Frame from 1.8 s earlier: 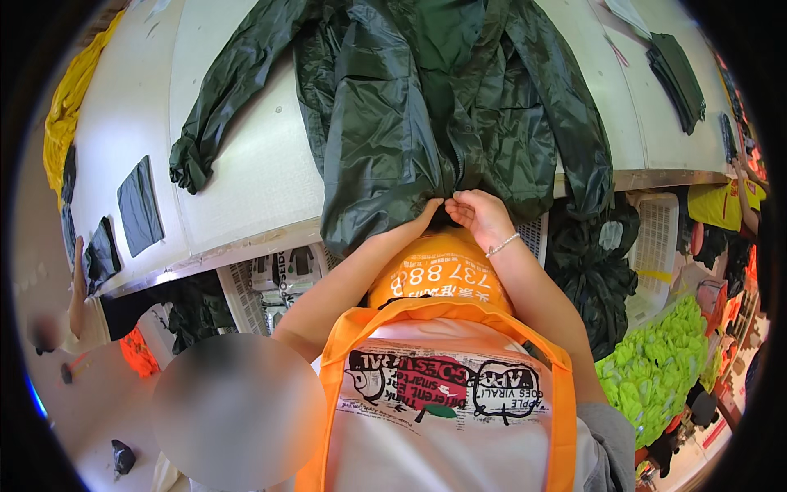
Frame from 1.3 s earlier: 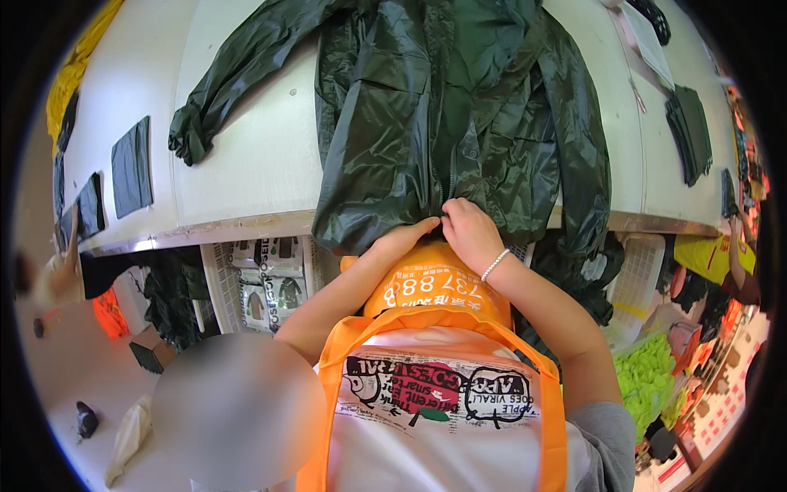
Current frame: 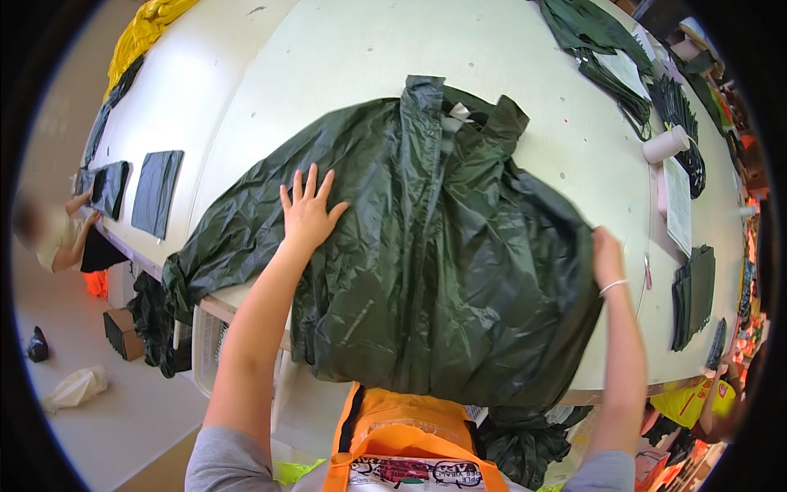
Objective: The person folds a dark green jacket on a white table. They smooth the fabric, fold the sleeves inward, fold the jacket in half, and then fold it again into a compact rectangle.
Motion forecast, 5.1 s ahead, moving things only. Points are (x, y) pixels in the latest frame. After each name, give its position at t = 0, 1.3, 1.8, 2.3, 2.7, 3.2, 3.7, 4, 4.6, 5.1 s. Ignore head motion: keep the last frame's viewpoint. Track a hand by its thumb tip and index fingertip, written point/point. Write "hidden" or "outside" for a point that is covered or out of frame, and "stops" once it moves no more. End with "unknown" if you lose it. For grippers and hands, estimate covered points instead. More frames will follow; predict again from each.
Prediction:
dark green rain jacket: (430, 252) (436, 219) (448, 231) (454, 231) (446, 235) (442, 236) (441, 244) (446, 232) (444, 241) (441, 263)
left hand: (346, 204)/(331, 169) (442, 132)/(430, 94) (434, 156)/(430, 128) (459, 147)/(433, 143) (453, 147)/(439, 150) (460, 139)/(452, 153) (457, 149)/(452, 150) (440, 236)/(416, 240) (437, 228)/(433, 231) (340, 316)/(324, 277)
right hand: (595, 237)/(596, 240) (456, 190)/(461, 175) (473, 184)/(472, 183) (478, 149)/(484, 148) (468, 151)/(471, 151) (461, 150)/(465, 150) (455, 164)/(464, 160) (450, 251)/(454, 247) (440, 241)/(446, 242) (510, 357)/(536, 339)

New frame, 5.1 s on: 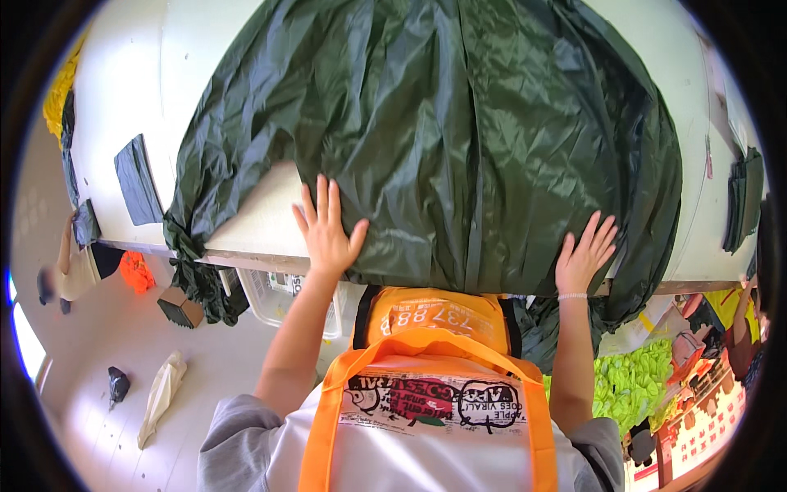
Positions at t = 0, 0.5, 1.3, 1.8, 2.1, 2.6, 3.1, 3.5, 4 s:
dark green rain jacket: (467, 123) (483, 93) (471, 52) (474, 80) (484, 82) (473, 76) (477, 59) (468, 78) (469, 56)
left hand: (362, 218)/(328, 181) (404, 59)/(382, 35) (471, 57)/(469, 76) (473, 184)/(451, 199) (480, 183)/(470, 201) (335, 180)/(325, 189) (316, 168)/(313, 176) (270, 190)/(254, 194) (373, 150)/(347, 117)
right hand: (571, 229)/(599, 208) (541, 82)/(554, 71) (472, 77)/(477, 81) (481, 201)/(486, 197) (472, 204)/(479, 197) (578, 196)/(585, 186) (642, 154)/(634, 163) (645, 160)/(656, 161) (565, 148)/(587, 120)

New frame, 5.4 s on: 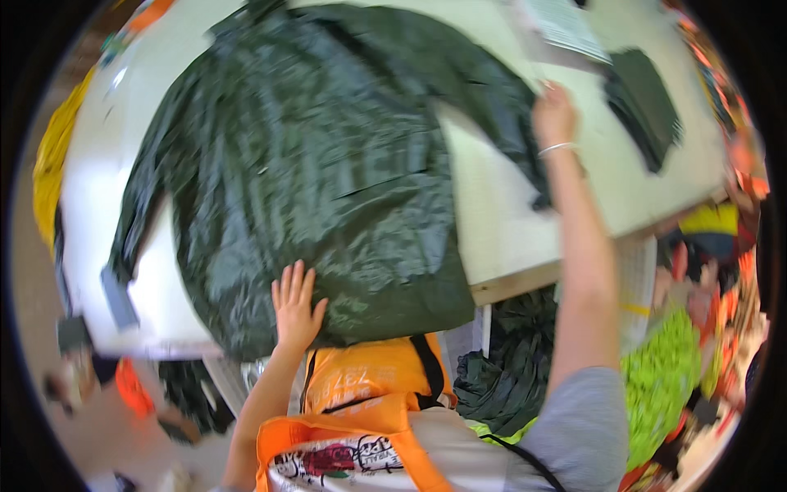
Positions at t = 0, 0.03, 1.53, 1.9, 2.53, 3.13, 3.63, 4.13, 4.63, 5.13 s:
dark green rain jacket: (320, 160) (320, 160) (248, 147) (243, 145) (238, 148) (247, 148) (254, 146) (274, 155) (261, 164) (261, 165)
small thread snips: (544, 86) (554, 88) (246, 231) (200, 217) (184, 227) (235, 236) (243, 164) (247, 164) (239, 203) (239, 213)
left hand: (323, 302)/(309, 270) (324, 304)/(311, 272) (200, 248)/(183, 223) (203, 222)/(200, 219) (194, 220)/(195, 219) (199, 350)/(193, 349) (199, 211)/(188, 204) (255, 216)/(253, 207) (249, 203)/(246, 200) (245, 208)/(245, 202)
right hand: (519, 110)/(513, 110) (546, 91)/(541, 91) (265, 231)/(262, 217) (218, 226)/(223, 208) (199, 231)/(207, 224) (262, 232)/(254, 221) (262, 172)/(265, 170) (261, 176)/(265, 173) (255, 210)/(266, 198) (258, 221)/(263, 210)

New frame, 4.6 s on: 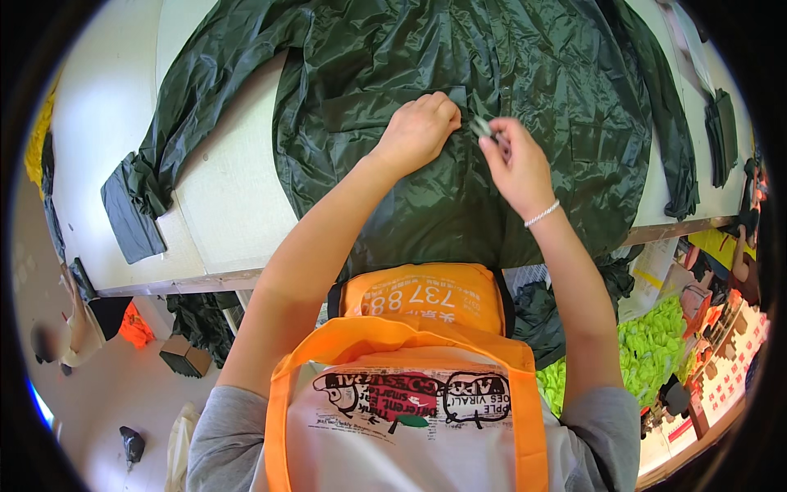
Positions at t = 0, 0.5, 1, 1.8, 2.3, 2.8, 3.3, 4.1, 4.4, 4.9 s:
dark green rain jacket: (492, 86) (499, 90) (498, 87) (491, 79) (489, 77) (497, 66) (494, 65) (494, 99) (490, 73) (306, 164)
small thread snips: (491, 133) (476, 143) (476, 140) (527, 115) (481, 134) (474, 133) (451, 115) hidden hidden (262, 189)
left hand: (456, 125)/(450, 119) (450, 129)/(454, 122) (449, 127)/(448, 123) (455, 132)/(463, 116) (460, 104)/(455, 98) (459, 105)/(454, 98) (339, 131)/(340, 116) (352, 203)/(322, 174) (169, 189)/(155, 222) (258, 279)/(242, 277)
right hand: (482, 141)/(494, 130) (475, 153)/(483, 142) (477, 149)/(484, 141) (509, 112)/(512, 108) (484, 144)/(488, 129) (480, 142)/(483, 131) (434, 126)/(442, 108) (427, 150)/(429, 125) (451, 147)/(446, 128) (248, 222)/(251, 184)

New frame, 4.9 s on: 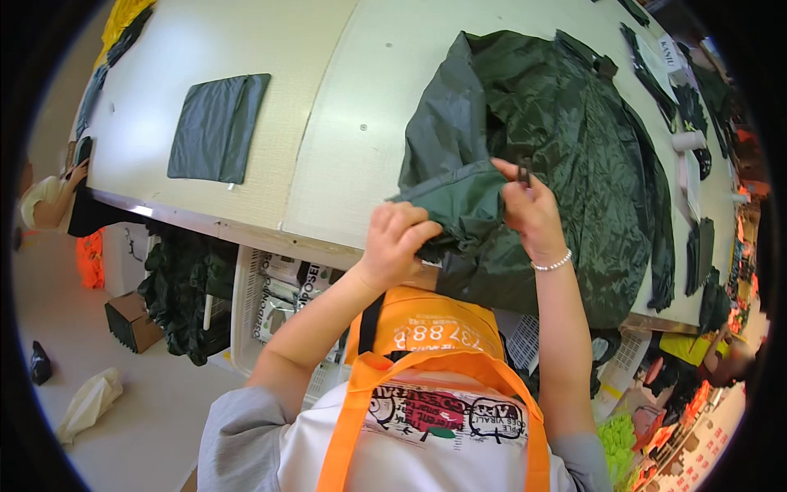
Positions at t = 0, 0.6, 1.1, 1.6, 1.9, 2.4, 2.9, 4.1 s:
dark green rain jacket: (566, 178) (582, 210) (599, 220) (604, 222) (615, 236) (612, 234) (609, 250) (590, 242)
small thread snips: (524, 175) (535, 252) (577, 230) (586, 231) (569, 276) (575, 292) (529, 282) (492, 287)
left hand: (419, 244)/(434, 228) (459, 256)/(473, 233) (479, 223)/(475, 213) (456, 201)/(452, 195) (480, 258)/(471, 247) (475, 256)/(487, 248) (481, 264)/(481, 268) (448, 271)/(450, 275)
right hand: (506, 186)/(493, 168) (513, 253)/(521, 223) (555, 218)/(558, 226) (550, 223)/(565, 234) (530, 277)/(557, 280) (556, 281)/(571, 285) (518, 290)/(531, 276) (482, 293)/(501, 285)

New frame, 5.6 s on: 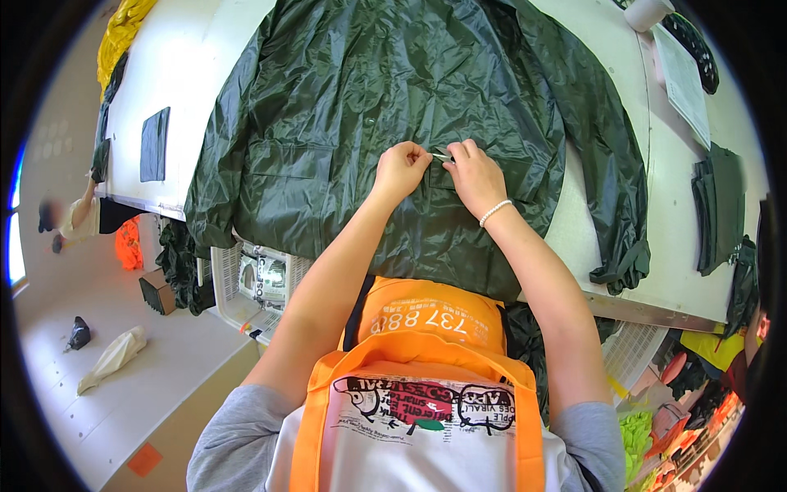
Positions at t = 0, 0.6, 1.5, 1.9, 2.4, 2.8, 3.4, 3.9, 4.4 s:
dark green rain jacket: (387, 117) (401, 122) (408, 113) (408, 117) (396, 123) (392, 122) (414, 129) (400, 120) (406, 131)
small thread snips: (443, 157) (472, 174) (547, 127) (551, 190) (542, 181) (650, 238) (622, 264) (592, 290) (587, 314)
left hand: (429, 156)/(421, 160) (384, 220)/(378, 219) (530, 188)/(534, 182) (528, 167)/(526, 164) (536, 167)/(532, 164) (378, 270)/(361, 268) (553, 277)/(566, 228) (514, 263)/(528, 222) (533, 285)/(542, 267)
right hand: (447, 165)/(454, 154) (469, 187)/(476, 160) (532, 130)/(538, 137) (547, 198)/(559, 191) (542, 191)/(554, 190) (634, 225)/(657, 214) (591, 291)/(594, 273) (571, 288)/(569, 286) (552, 314)/(563, 303)

